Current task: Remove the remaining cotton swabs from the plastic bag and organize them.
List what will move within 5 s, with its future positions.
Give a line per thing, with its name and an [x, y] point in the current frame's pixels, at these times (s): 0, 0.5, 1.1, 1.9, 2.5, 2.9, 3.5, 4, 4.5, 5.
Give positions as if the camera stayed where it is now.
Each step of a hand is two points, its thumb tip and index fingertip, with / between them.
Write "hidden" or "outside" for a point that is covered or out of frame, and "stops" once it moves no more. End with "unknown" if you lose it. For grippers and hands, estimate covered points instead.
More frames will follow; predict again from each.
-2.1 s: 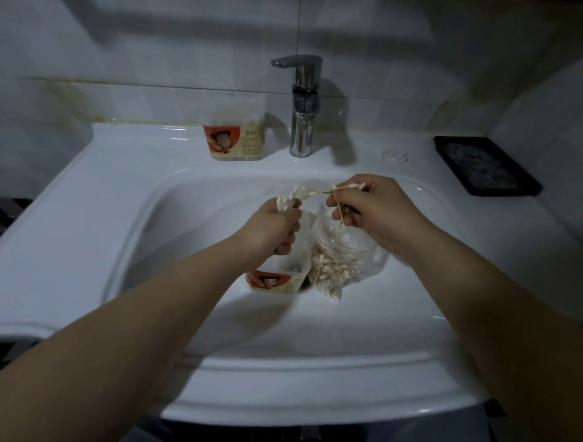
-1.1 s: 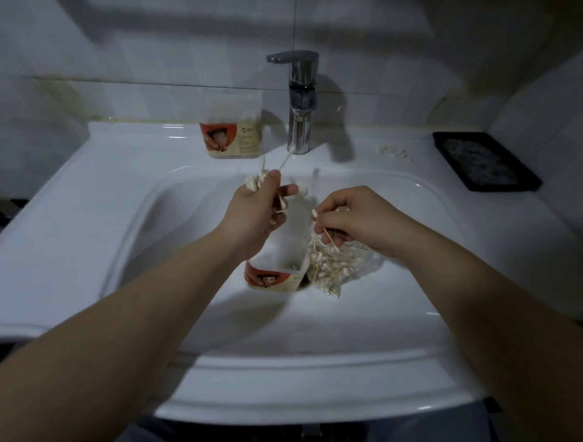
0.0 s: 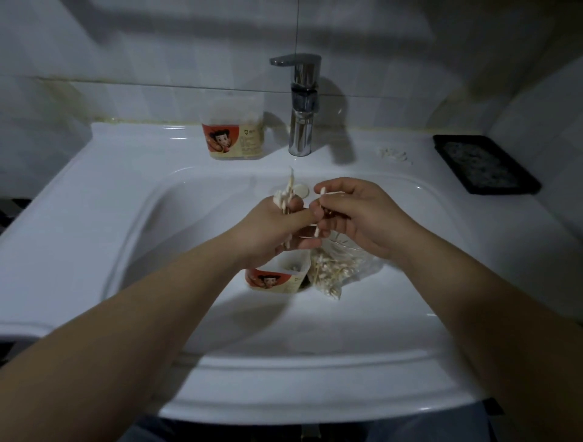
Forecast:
bundle of cotton swabs: [286, 206] [287, 209] [285, 203] [297, 216] [294, 224] [295, 223] [298, 226] [277, 211] [282, 221] [284, 224]
clear plastic bag of swabs: [341, 262] [341, 262] [341, 262] [341, 262] [341, 262] [341, 262] [341, 262] [341, 262] [333, 268] [332, 271]
few loose cotton swabs: [321, 211] [338, 201] [330, 201] hidden hidden hidden hidden hidden hidden hidden
left hand: [322, 209]/[317, 211] [312, 229]/[295, 217] [302, 190]/[304, 210] [318, 211]/[321, 225] [313, 200]/[313, 217] [313, 207]/[322, 216] [309, 211]/[322, 219] [295, 202]/[292, 211] [298, 197]/[296, 213] [302, 201]/[298, 216]
right hand: [320, 201]/[315, 194] [327, 206]/[326, 196] [338, 180]/[320, 193] [324, 208]/[303, 192] [291, 266]/[292, 182] [291, 258]/[286, 181] [282, 255]/[277, 190] [309, 211]/[305, 195] [334, 260]/[336, 260] [341, 261]/[344, 264]

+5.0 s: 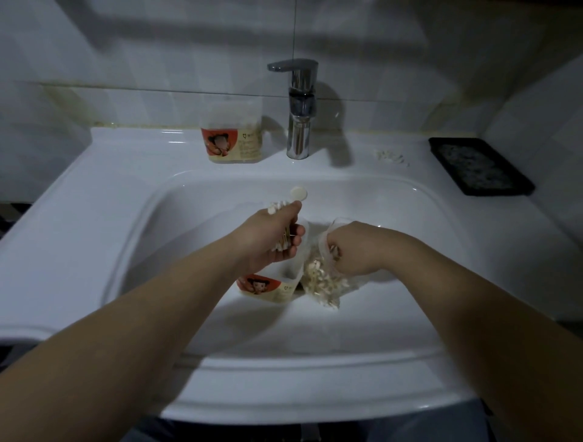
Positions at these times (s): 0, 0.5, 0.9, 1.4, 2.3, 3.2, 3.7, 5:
clear plastic bag of swabs: [330, 272] [344, 268] [342, 268] [339, 265] [337, 266] [339, 261] stops
small bunch of cotton swabs: hidden [342, 230] [340, 231] [338, 242] [340, 231] [346, 218] [338, 202] [338, 216]
left hand: [300, 203]/[296, 219] [300, 203]/[296, 218] [302, 203]/[302, 218] [309, 210]/[318, 224] [308, 216]/[313, 230] [310, 222]/[313, 236] [309, 209]/[310, 225] [305, 225]/[311, 221]
right hand: [339, 262]/[342, 266] [343, 237]/[345, 245] [335, 235]/[329, 240] [334, 252]/[336, 254] [331, 236]/[327, 238] [342, 221]/[336, 217] [348, 196]/[348, 187] [347, 212]/[345, 204]

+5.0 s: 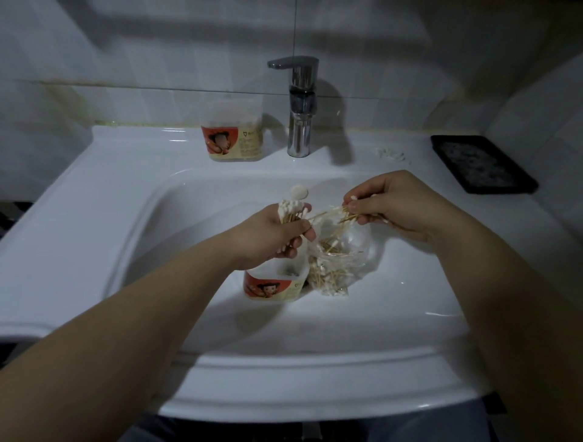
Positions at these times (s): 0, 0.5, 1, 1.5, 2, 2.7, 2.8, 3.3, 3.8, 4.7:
small bunch of cotton swabs: [339, 214] [335, 215] [324, 210] [332, 203] [338, 194] [324, 220] [324, 215] [331, 206] [322, 219] hidden
left hand: [306, 223]/[312, 220] [316, 209]/[301, 226] [317, 229]/[292, 215] [311, 227]/[297, 218] [299, 229]/[317, 231] [319, 225]/[303, 224] [315, 226]/[297, 221] [297, 217]/[307, 217] [312, 222]/[308, 227] [318, 222]/[318, 235]
right hand: [348, 210]/[346, 202] [338, 211]/[334, 203] [329, 212]/[327, 203] [346, 197]/[345, 185] [351, 190]/[349, 179] [325, 222]/[320, 215] [327, 220]/[322, 211] [337, 207]/[336, 199] [321, 217]/[318, 210] [318, 209]/[314, 199]

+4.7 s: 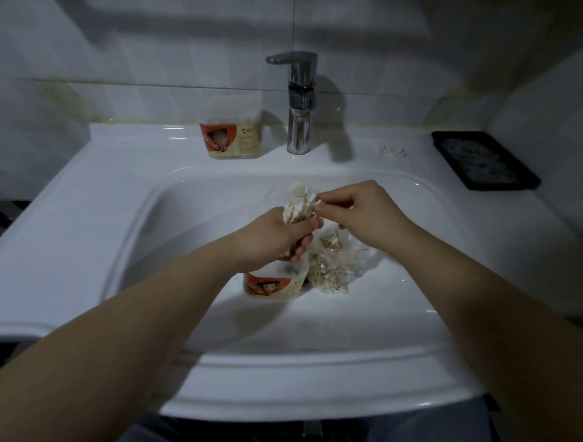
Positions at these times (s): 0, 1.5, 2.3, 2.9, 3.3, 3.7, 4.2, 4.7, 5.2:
bundle of cotton swabs: [297, 219] [291, 224] [281, 224] [279, 225] [280, 226] [281, 228] [282, 228] [283, 229] [293, 227]
clear plastic bag of swabs: [338, 261] [338, 261] [328, 267] [326, 272] [333, 273] [340, 262] [343, 263] [338, 259] [336, 260]
left hand: [318, 220]/[318, 233] [309, 213]/[322, 219] [302, 199]/[296, 212] [303, 203]/[298, 215] [305, 205]/[299, 216] [306, 208]/[300, 217] [307, 209]/[302, 220] [309, 210]/[304, 221] [319, 207]/[328, 220]
right hand: [318, 207]/[314, 197] [287, 250]/[280, 183] [331, 256]/[315, 249] [332, 257]/[334, 262] [341, 264]/[342, 266] [350, 244]/[348, 248] [350, 244]/[347, 242] [346, 223]/[342, 232] [342, 224]/[324, 223]

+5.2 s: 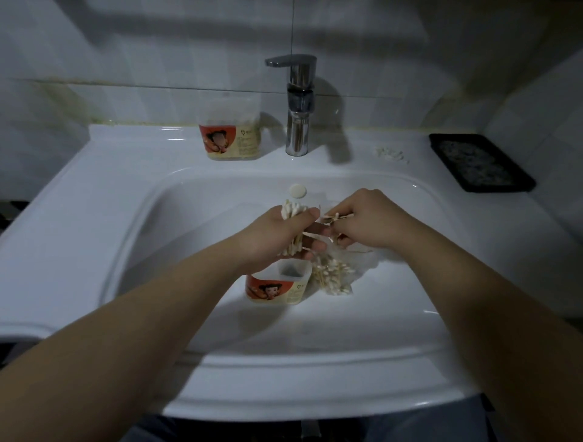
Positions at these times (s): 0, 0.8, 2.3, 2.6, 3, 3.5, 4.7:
bundle of cotton swabs: [291, 228] [287, 227] [270, 216] [265, 207] [283, 223] [283, 226] [290, 228]
small bunch of cotton swabs: [335, 219] [345, 196] [343, 194] [343, 193] [322, 212] [319, 212] [343, 196]
left hand: [317, 208]/[327, 221] [310, 218]/[309, 228] [288, 220]/[286, 206] [290, 191]/[285, 207] [310, 196]/[320, 212] [312, 226]/[319, 227] [305, 238]/[313, 242]
right hand: [340, 226]/[322, 224] [348, 200]/[345, 193] [346, 197]/[340, 191] [346, 193]/[340, 188] [326, 211]/[317, 207] [323, 214]/[316, 213] [343, 202]/[338, 198]

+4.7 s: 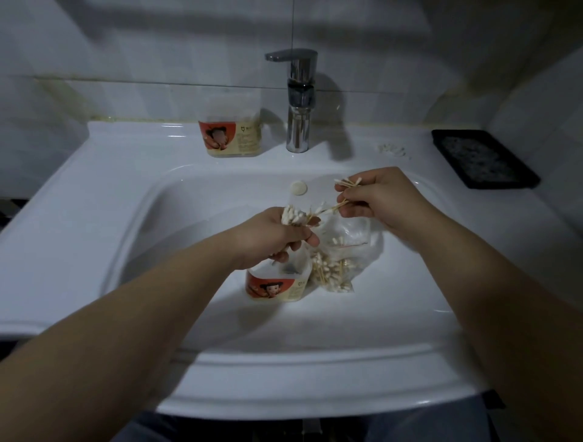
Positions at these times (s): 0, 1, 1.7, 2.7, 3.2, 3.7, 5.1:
bundle of cotton swabs: [291, 225] [287, 212] [288, 222] [273, 203] [287, 209] [294, 218] [289, 226]
small bunch of cotton swabs: [344, 192] [324, 204] [331, 198] [308, 205] hidden hidden hidden
left hand: [306, 235]/[314, 239] [317, 224]/[308, 222] [307, 229]/[312, 230] [295, 190]/[296, 202] [309, 201]/[317, 211] [318, 216]/[321, 217] [311, 218]/[318, 223]
right hand: [344, 198]/[339, 195] [324, 203]/[316, 205] [334, 194]/[325, 190] [308, 192]/[301, 199] [302, 196]/[297, 218] [322, 198]/[303, 176] [293, 264]/[284, 189]

